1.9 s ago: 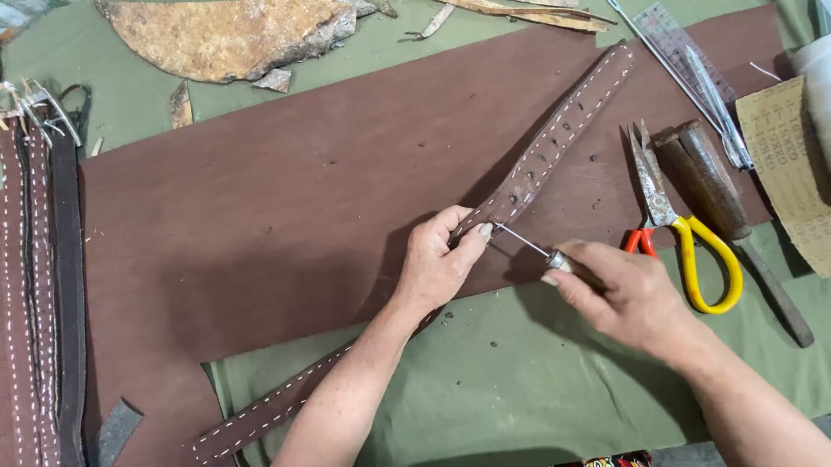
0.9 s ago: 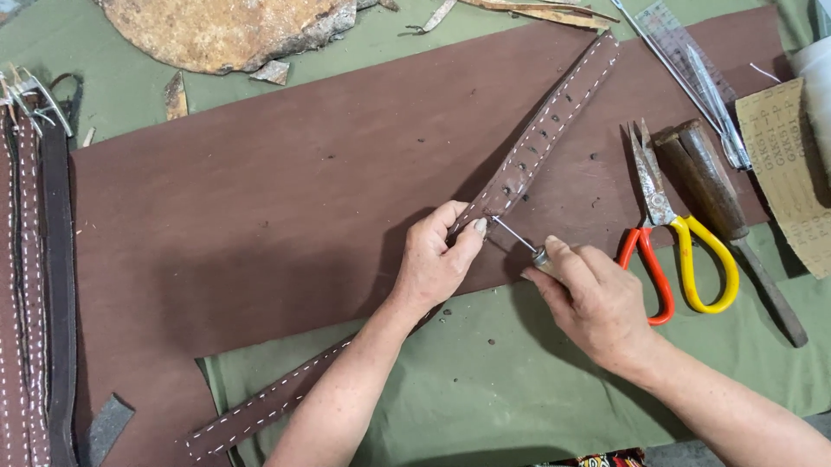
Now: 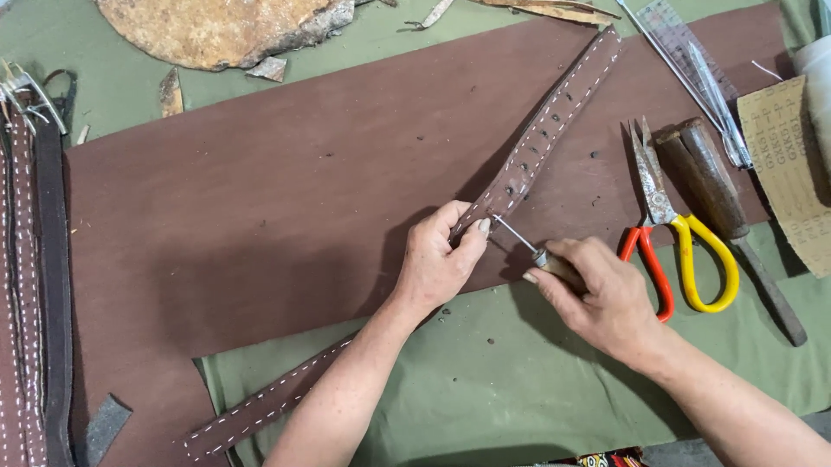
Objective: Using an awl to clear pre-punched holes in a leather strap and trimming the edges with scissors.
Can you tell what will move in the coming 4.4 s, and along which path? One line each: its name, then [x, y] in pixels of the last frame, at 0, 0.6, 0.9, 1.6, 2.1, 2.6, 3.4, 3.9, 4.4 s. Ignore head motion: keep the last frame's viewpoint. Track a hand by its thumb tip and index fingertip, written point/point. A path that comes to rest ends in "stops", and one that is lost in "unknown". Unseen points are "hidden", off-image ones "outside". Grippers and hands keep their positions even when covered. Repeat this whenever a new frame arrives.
awl with light wooden handle: [545, 259] [544, 256] [548, 273] [547, 264] [557, 255] [552, 278] [548, 279] [542, 250] [539, 242]
left hand: [479, 229]/[486, 228] [476, 225]/[484, 224] [475, 219]/[481, 219] [479, 227]/[486, 226] [481, 225]/[486, 229] [476, 219]/[481, 219] stops
right hand: [537, 277]/[547, 249] [532, 273]/[543, 241] [550, 251]/[536, 270] [550, 269]/[535, 268] [550, 269]/[558, 237] [553, 253]/[531, 288] [545, 261]/[543, 273] [528, 263]/[536, 231] [541, 251]/[539, 226]

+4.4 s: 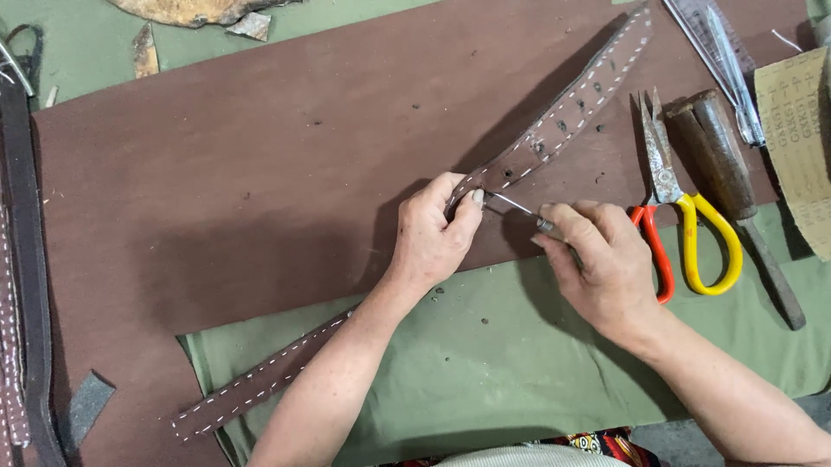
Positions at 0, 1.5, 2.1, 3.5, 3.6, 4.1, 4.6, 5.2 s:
awl with light wooden handle: [544, 224] [532, 244] [552, 254] [508, 258] stops
scissors with red and yellow handles: [669, 193] [669, 193] [669, 193] [679, 196] [678, 195] [689, 216] [608, 293] [588, 278]
left hand: [472, 195]/[480, 194] [469, 194]/[473, 189] [481, 198]/[480, 193] [460, 190]/[464, 184] [463, 192]/[468, 191] [471, 192]/[470, 199] [472, 198]/[471, 207] [477, 202]/[475, 210]
right hand: [545, 233]/[545, 207] [528, 259]/[534, 237] [555, 230]/[525, 247] [626, 238]/[648, 210] [653, 258]/[690, 222] [677, 283]/[707, 206] [614, 335]/[580, 279] [598, 296]/[561, 285]

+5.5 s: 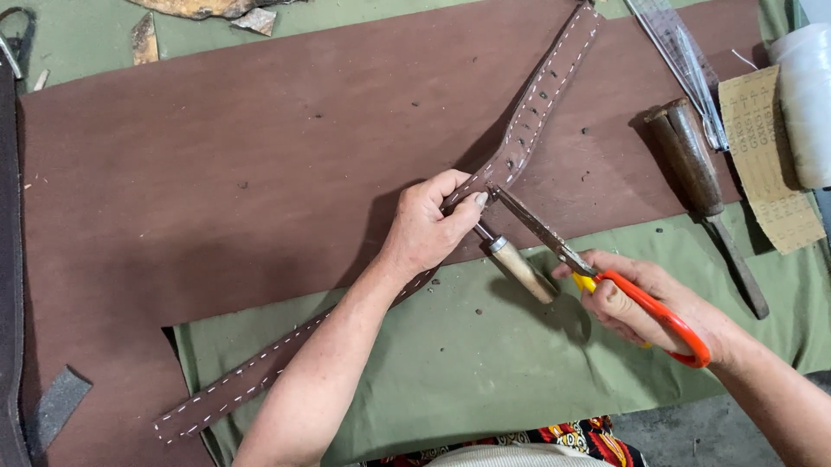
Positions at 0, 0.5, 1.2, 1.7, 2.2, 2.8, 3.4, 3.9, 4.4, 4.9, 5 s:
brown leather strap with white stitching: [457, 197] [458, 200] [461, 201] [465, 201] [459, 198] [462, 209] [465, 208] [458, 204] [463, 216] [452, 209] [462, 216]
scissors with red and yellow handles: [584, 270] [588, 266] [571, 266] [569, 263] [581, 264] [570, 261] [577, 264] [571, 265] [569, 282] [565, 274] [562, 280]
left hand: [478, 200]/[476, 207] [477, 201]/[473, 212] [475, 201]/[464, 212] [477, 201]/[476, 204] [483, 201]/[485, 197] [483, 214]/[483, 219] [489, 211]/[487, 218] [481, 208]/[481, 214] [482, 216]/[472, 225] [477, 209]/[455, 177] [475, 252]/[483, 253]
right hand: [593, 287]/[553, 280] [575, 305]/[583, 267] [549, 302]/[590, 281] [558, 290]/[569, 262] [571, 282]/[566, 270] [566, 277]/[571, 249] [567, 281]/[568, 266] [554, 285]/[572, 248] [547, 300]/[576, 293] [543, 289]/[562, 290] [539, 295]/[557, 296]

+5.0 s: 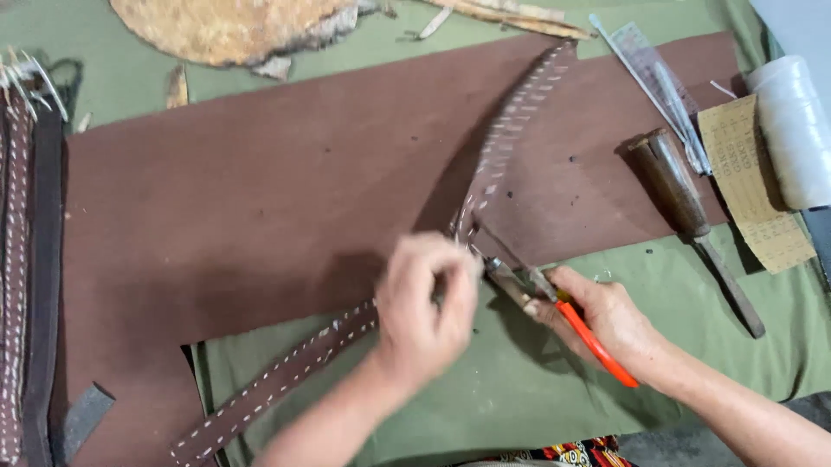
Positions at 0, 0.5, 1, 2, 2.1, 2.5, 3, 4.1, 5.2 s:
brown leather strap with white stitching: [457, 233] [450, 262] [478, 253] [430, 245] [429, 246] [427, 254] [427, 255] [413, 245] [405, 249]
scissors with red and yellow handles: [549, 292] [548, 299] [582, 339] [520, 313] [521, 313] [515, 322] [532, 321] [508, 321] [499, 328]
left hand: [460, 264]/[467, 264] [499, 285]/[492, 271] [518, 227]/[564, 230] [465, 271]/[518, 258] [465, 271]/[516, 260] [463, 279]/[502, 285] [474, 292]/[471, 299] [429, 241]/[461, 264] [453, 290]/[486, 293]
right hand: [531, 308]/[549, 309] [534, 319]/[534, 309] [553, 351]/[562, 338] [505, 323]/[539, 378] [505, 323]/[540, 379] [500, 334]/[536, 383] [510, 343]/[520, 355] [489, 338]/[488, 343] [488, 339]/[523, 387]

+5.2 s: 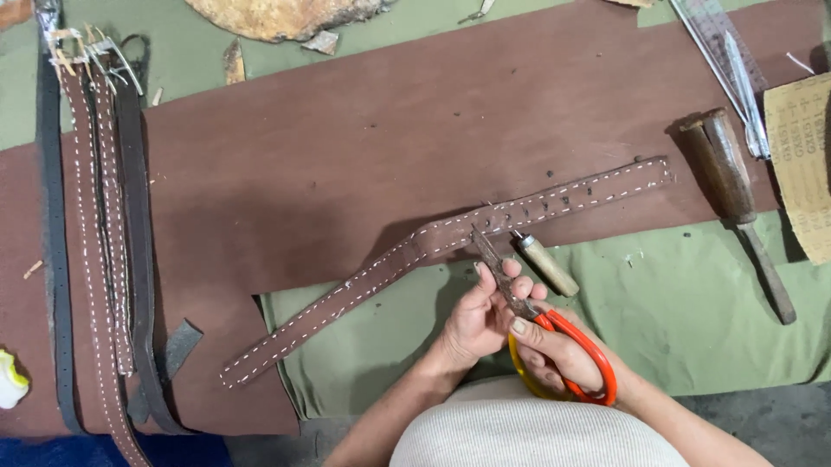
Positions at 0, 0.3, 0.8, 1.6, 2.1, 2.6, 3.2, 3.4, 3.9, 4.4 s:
brown leather strap with white stitching: [440, 235] [439, 242] [436, 254] [433, 244] [433, 244] [435, 235] [435, 237] [432, 241] [433, 242] [433, 251]
scissors with red and yellow handles: [522, 307] [521, 316] [516, 325] [514, 320] [516, 325] [527, 316] [540, 324] [538, 321] stops
left hand: [482, 268]/[513, 273] [480, 274]/[508, 286] [480, 280]/[509, 299] [475, 275]/[507, 288] [481, 275]/[507, 297] [469, 242]/[476, 244] [455, 241]/[463, 243] [459, 244]/[466, 245] stops
right hand: [511, 319]/[539, 362] [505, 332]/[531, 364] [499, 344]/[518, 368] [522, 325]/[532, 379] [492, 341]/[511, 368] [512, 331]/[518, 345] [568, 330]/[517, 351] [565, 328]/[516, 349] [569, 326]/[518, 351] [568, 315]/[516, 350]

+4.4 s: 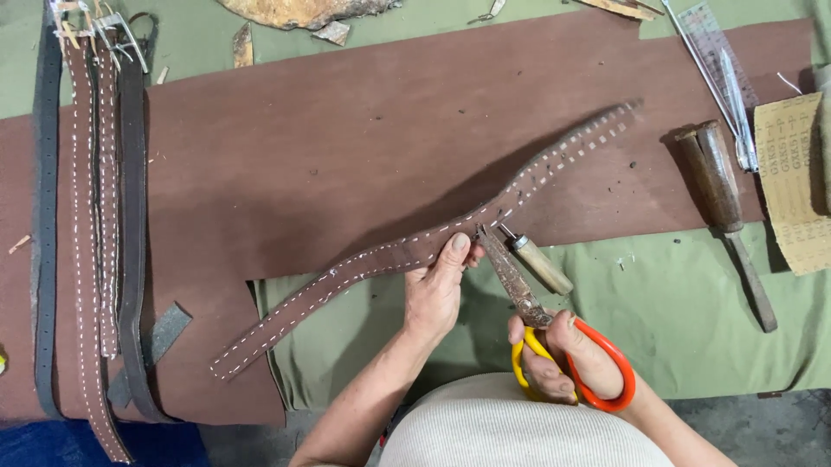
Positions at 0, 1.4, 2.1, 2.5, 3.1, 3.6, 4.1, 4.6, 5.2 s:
brown leather strap with white stitching: [436, 243] [446, 250] [447, 252] [448, 261] [437, 238] [422, 237] [425, 243] [417, 241] [418, 241]
scissors with red and yellow handles: [534, 314] [528, 314] [524, 316] [519, 321] [527, 318] [529, 323] stops
left hand: [463, 242]/[466, 239] [482, 264]/[533, 258] [484, 266]/[512, 285] [484, 270]/[514, 288] [461, 239]/[478, 252] [457, 241]/[476, 242] [451, 250]/[461, 252] [447, 243]/[466, 251] [449, 244]/[465, 247]
right hand: [566, 310]/[513, 345] [540, 328]/[508, 342] [532, 327]/[537, 373] [517, 338]/[535, 381] [527, 334]/[508, 346] [552, 334]/[510, 350] [564, 336]/[511, 349] stops

